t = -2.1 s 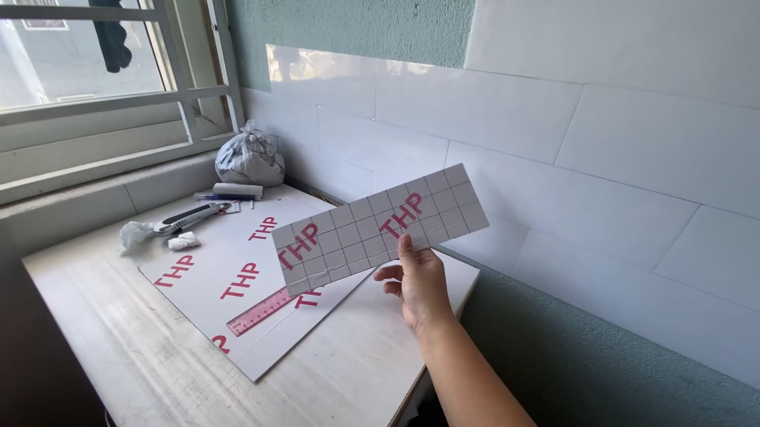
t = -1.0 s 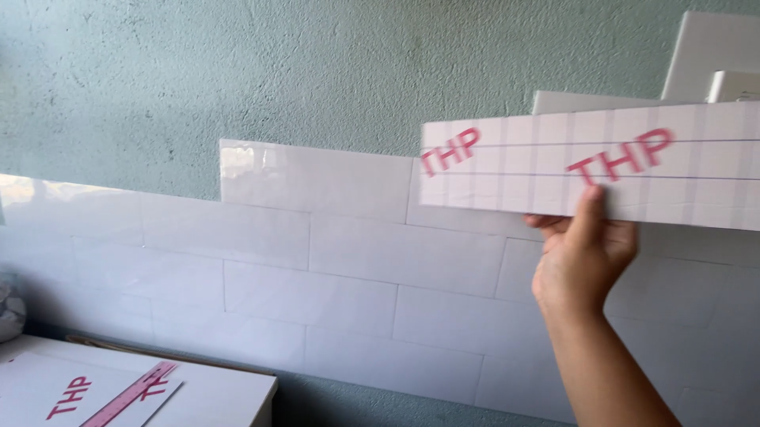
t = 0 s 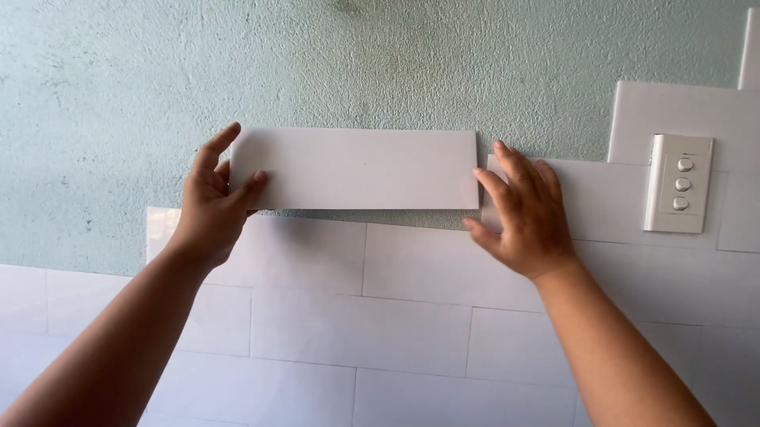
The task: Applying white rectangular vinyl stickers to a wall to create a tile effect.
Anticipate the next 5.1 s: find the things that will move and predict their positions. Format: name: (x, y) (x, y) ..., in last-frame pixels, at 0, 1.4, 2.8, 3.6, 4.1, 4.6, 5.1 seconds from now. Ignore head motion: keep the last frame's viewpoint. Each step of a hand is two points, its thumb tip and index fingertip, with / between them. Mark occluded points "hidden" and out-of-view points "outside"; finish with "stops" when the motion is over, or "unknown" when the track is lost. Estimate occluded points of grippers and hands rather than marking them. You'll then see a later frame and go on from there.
white rectangular vinyl tile sticker: (355, 170) (373, 188) (364, 187) stops
left hand: (263, 178)/(236, 131) (284, 216)/(270, 182) (269, 209)/(274, 185) stops
right hand: (462, 217)/(478, 171) (485, 227)/(480, 200) (505, 215)/(475, 201) stops

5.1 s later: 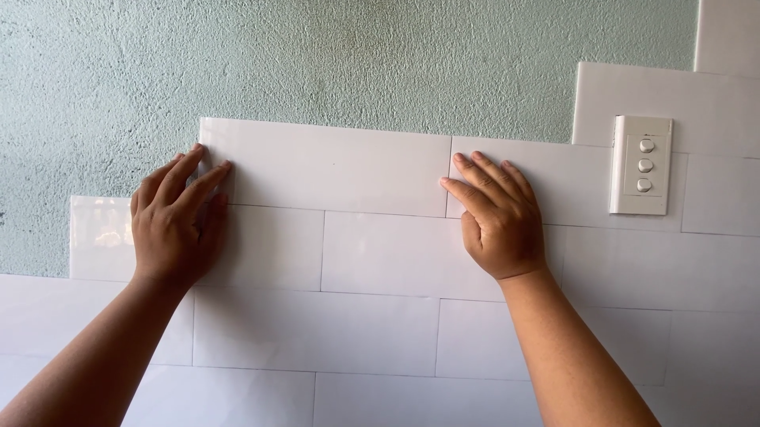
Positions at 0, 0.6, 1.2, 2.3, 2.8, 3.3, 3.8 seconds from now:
left hand: (217, 198)/(224, 168) (217, 198)/(225, 170) (226, 197)/(228, 168) (324, 249)/(333, 212) (325, 251)/(332, 212) (327, 252)/(318, 202) (335, 256)/(330, 208)
right hand: (480, 200)/(445, 182) (478, 194)/(445, 183) (480, 196)/(445, 181) (463, 206)/(449, 185) (471, 205)/(450, 184) (475, 203)/(449, 186) (477, 204)/(450, 182)

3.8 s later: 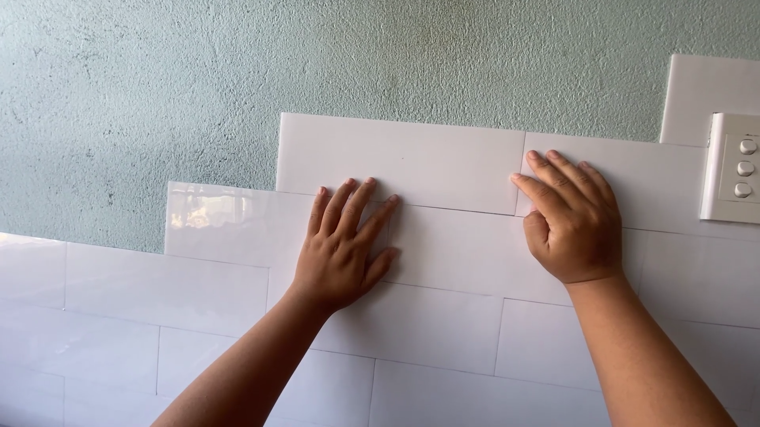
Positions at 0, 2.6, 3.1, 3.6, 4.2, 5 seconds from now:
left hand: (396, 247)/(394, 201) (401, 250)/(396, 198) (398, 249)/(393, 197) (400, 247)/(391, 189) (406, 251)/(390, 188) (403, 252)/(384, 185)

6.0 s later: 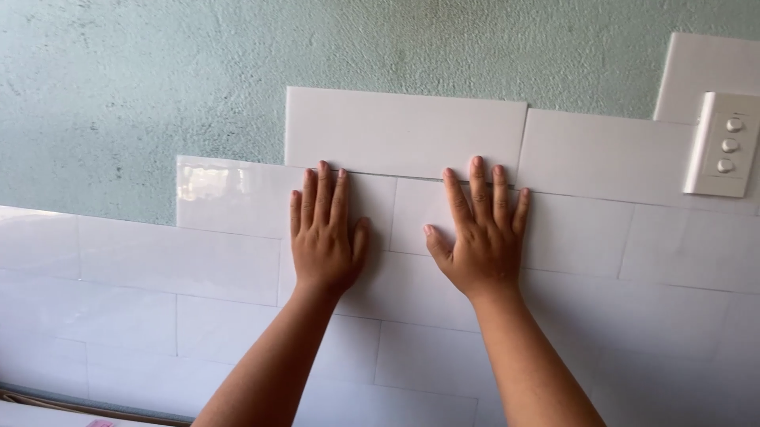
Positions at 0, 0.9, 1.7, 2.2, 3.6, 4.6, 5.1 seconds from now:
left hand: (361, 221)/(341, 173) (358, 221)/(342, 173) (359, 221)/(352, 168) (396, 232)/(395, 174) (423, 241)/(397, 179) (425, 235)/(396, 171) (421, 235)/(394, 166)
right hand: (428, 228)/(448, 173) (424, 229)/(463, 173) (426, 228)/(464, 174) stops

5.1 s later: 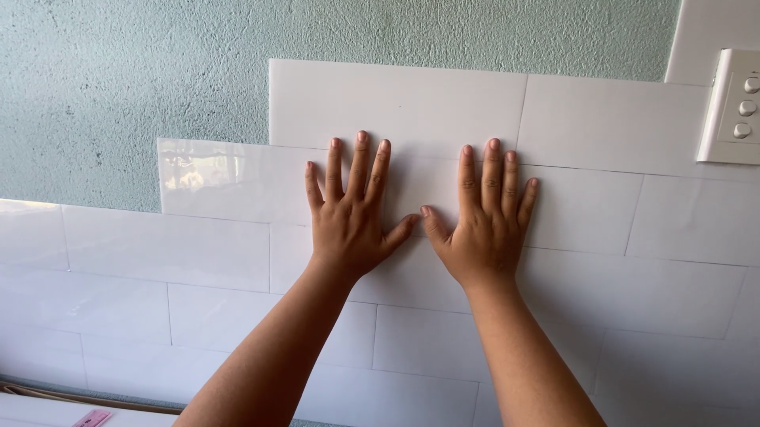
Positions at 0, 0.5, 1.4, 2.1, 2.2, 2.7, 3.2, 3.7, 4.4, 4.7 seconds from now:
left hand: (417, 216)/(386, 144) (439, 194)/(413, 134) (440, 199)/(429, 136) stops
right hand: (424, 209)/(467, 150) (426, 205)/(468, 151) (444, 202)/(509, 173) (450, 203)/(503, 174) (450, 204)/(503, 174) (451, 204)/(500, 161) stops

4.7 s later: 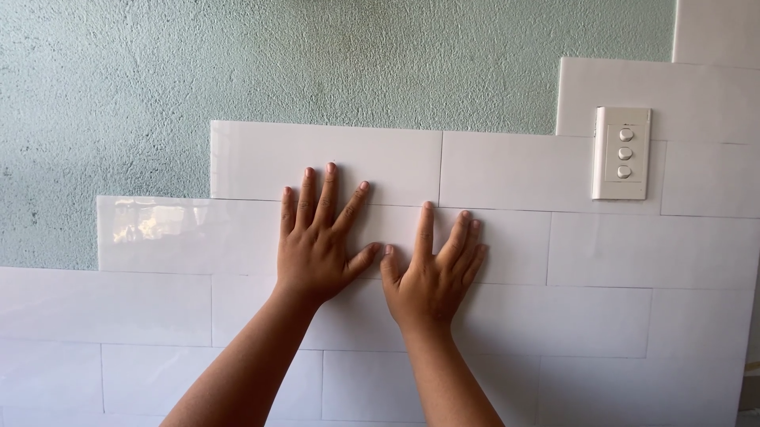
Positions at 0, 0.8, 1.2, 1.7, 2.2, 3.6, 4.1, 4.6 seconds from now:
left hand: (381, 246)/(365, 185) (381, 247)/(365, 185) (381, 246)/(365, 186) (380, 246)/(365, 186) (381, 246)/(366, 186) (380, 247)/(358, 184) (382, 247)/(357, 186) (381, 247)/(346, 193)

